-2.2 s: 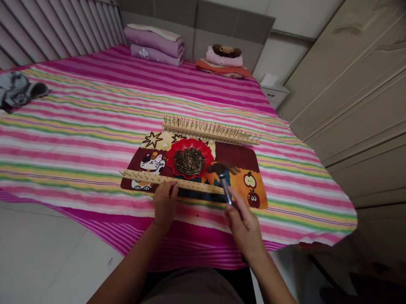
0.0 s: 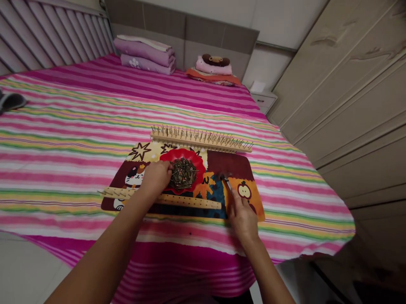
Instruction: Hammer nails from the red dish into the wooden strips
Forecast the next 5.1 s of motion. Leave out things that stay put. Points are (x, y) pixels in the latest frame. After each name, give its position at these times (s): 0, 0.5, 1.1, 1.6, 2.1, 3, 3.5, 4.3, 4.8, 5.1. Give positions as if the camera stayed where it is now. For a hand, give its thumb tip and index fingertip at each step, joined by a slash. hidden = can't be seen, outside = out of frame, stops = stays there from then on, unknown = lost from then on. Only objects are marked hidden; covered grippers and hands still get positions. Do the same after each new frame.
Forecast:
small metal nail: hidden hidden hidden hidden hidden (172, 175) (169, 175) (173, 167) (160, 205) (165, 203)
left hand: (168, 171)/(171, 171) (170, 169)/(173, 167) (175, 174)/(174, 170) (180, 177)/(176, 172) (181, 175)/(177, 175) (172, 176)/(171, 175) (168, 176)/(171, 173) (177, 166)/(173, 167) (160, 205)/(155, 203) (164, 203)/(161, 202)

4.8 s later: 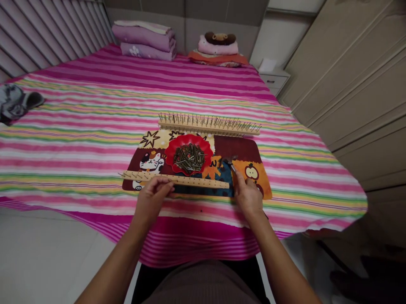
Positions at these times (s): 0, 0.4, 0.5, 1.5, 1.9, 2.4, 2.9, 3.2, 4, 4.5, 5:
claw hammer with metal shaft: (233, 171) (233, 170) (234, 170) (233, 171) (236, 176) (197, 193) (196, 194) (211, 186) (242, 169) stops
small metal nail: (173, 182) (177, 183) (179, 182) (181, 180) (182, 181) (182, 181) (181, 182) (181, 182) hidden hidden hidden
left hand: (173, 182)/(168, 182) (176, 182)/(173, 182) (178, 182)/(175, 182) (181, 182)/(180, 181) (182, 182)/(182, 182) (182, 184)/(184, 183) (182, 184)/(184, 184) (182, 184)/(184, 183) (176, 181)/(176, 179) (177, 160)/(177, 164) (179, 157)/(179, 154)
right hand: (238, 184)/(238, 171) (238, 184)/(238, 170) (238, 184)/(238, 171) (238, 184)/(237, 171) (239, 188)/(235, 174) (207, 209)/(198, 191) (206, 206)/(197, 188) (219, 207)/(213, 182) (247, 181)/(246, 168) stops

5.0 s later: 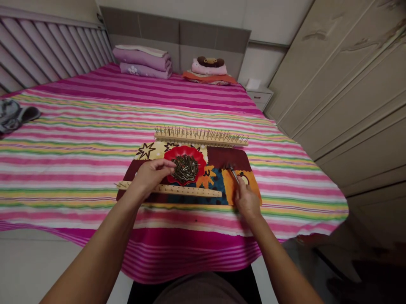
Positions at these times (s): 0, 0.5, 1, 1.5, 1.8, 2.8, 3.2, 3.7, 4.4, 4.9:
claw hammer with metal shaft: (234, 177) (235, 176) (234, 177) (234, 177) (233, 177) (198, 200) (197, 199) (233, 178) stops
small metal nail: (175, 167) (176, 192) (177, 191) (180, 191) (180, 189) (180, 189) (180, 189) hidden hidden hidden
left hand: (173, 168)/(174, 165) (176, 197)/(173, 191) (177, 195)/(174, 191) (180, 193)/(180, 192) (181, 191)/(181, 192) (181, 193)/(184, 196) (181, 193)/(184, 197) (177, 197)/(180, 192) (184, 176)/(184, 179) (180, 179)/(178, 179)
right hand: (238, 189)/(237, 176) (238, 189)/(238, 176) (238, 189)/(237, 176) (237, 189)/(237, 177) (238, 189)/(237, 177) (206, 213)/(199, 199) (207, 215)/(198, 198) (238, 189)/(236, 177) stops

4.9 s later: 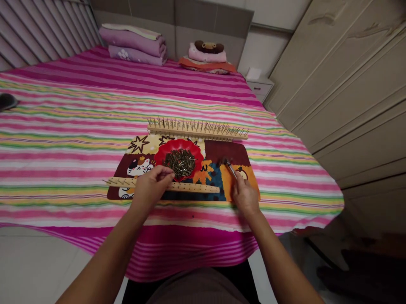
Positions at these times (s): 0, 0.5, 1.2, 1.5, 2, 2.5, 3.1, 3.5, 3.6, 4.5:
claw hammer with metal shaft: (232, 171) (232, 172) (232, 171) (232, 171) (204, 196) (204, 193) (237, 175) stops
small metal nail: (174, 173) (181, 189) (183, 186) (183, 187) (182, 188) (182, 187) hidden hidden hidden hidden
left hand: (175, 175)/(173, 175) (181, 192)/(180, 191) (182, 189)/(184, 188) (183, 190)/(185, 189) (184, 190)/(185, 190) (183, 190)/(185, 191) (183, 192)/(184, 188) (177, 162)/(178, 162) (178, 159)/(179, 160) (173, 163)/(169, 160)
right hand: (237, 184)/(236, 171) (236, 183)/(235, 171) (236, 184)/(235, 171) (237, 184)/(236, 172) (214, 211)/(205, 196) (210, 210)/(202, 191) (238, 184)/(236, 173) stops

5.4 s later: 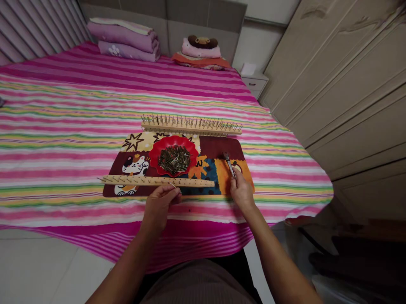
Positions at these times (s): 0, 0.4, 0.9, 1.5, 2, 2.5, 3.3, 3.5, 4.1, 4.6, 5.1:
claw hammer with metal shaft: (231, 168) (230, 168) (230, 168) (202, 191) (198, 192) (234, 168) (235, 167) (234, 167) (236, 167) (234, 169) (215, 173)
small metal nail: (177, 187) (183, 183) (184, 182) (184, 182) (183, 182) hidden hidden hidden hidden hidden hidden
small metal nail: hidden hidden hidden hidden hidden hidden hidden hidden (168, 158) (177, 190) (177, 195)
left hand: (181, 188)/(175, 188) (183, 185)/(183, 184) (183, 184)/(185, 184) (183, 185)/(186, 184) (183, 185)/(186, 185) (182, 188)/(185, 184) (173, 158)/(173, 160) (171, 155)/(171, 158) (169, 161)/(168, 157) (177, 192)/(176, 191) (179, 195)/(176, 197)
right hand: (233, 178)/(231, 166) (232, 178)/(231, 167) (232, 178)/(231, 167) (210, 205)/(201, 191) (209, 205)/(200, 190) (236, 179)/(235, 166) (237, 177)/(236, 166) (236, 177)/(236, 165) (237, 176)/(236, 166) (236, 180)/(235, 167) (219, 182)/(216, 172)

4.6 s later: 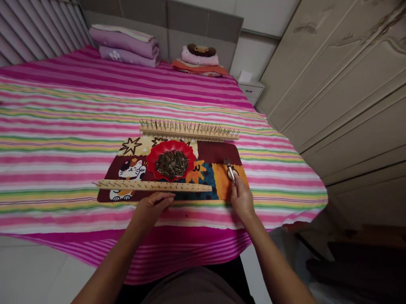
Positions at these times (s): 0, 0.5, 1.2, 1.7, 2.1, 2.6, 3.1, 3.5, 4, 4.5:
claw hammer with metal shaft: (232, 174) (213, 178) (225, 177) (215, 188) (202, 200) (207, 194) (229, 174) stops
small metal nail: (174, 195) (174, 200) (185, 188) (186, 187) (185, 189) (186, 187) hidden hidden hidden hidden
left hand: (174, 198)/(173, 196) (176, 201)/(173, 203) (184, 189)/(185, 189) (187, 189)/(188, 190) (186, 190)/(188, 194) (186, 189)/(188, 191) (179, 193)/(182, 188) (173, 174)/(176, 171) (165, 163)/(168, 163) (171, 167)/(171, 169)
right hand: (233, 185)/(232, 172) (216, 187)/(214, 177) (228, 187)/(226, 178) (222, 201)/(216, 188) (212, 213)/(203, 199) (215, 208)/(208, 191) (232, 184)/(229, 172) stops

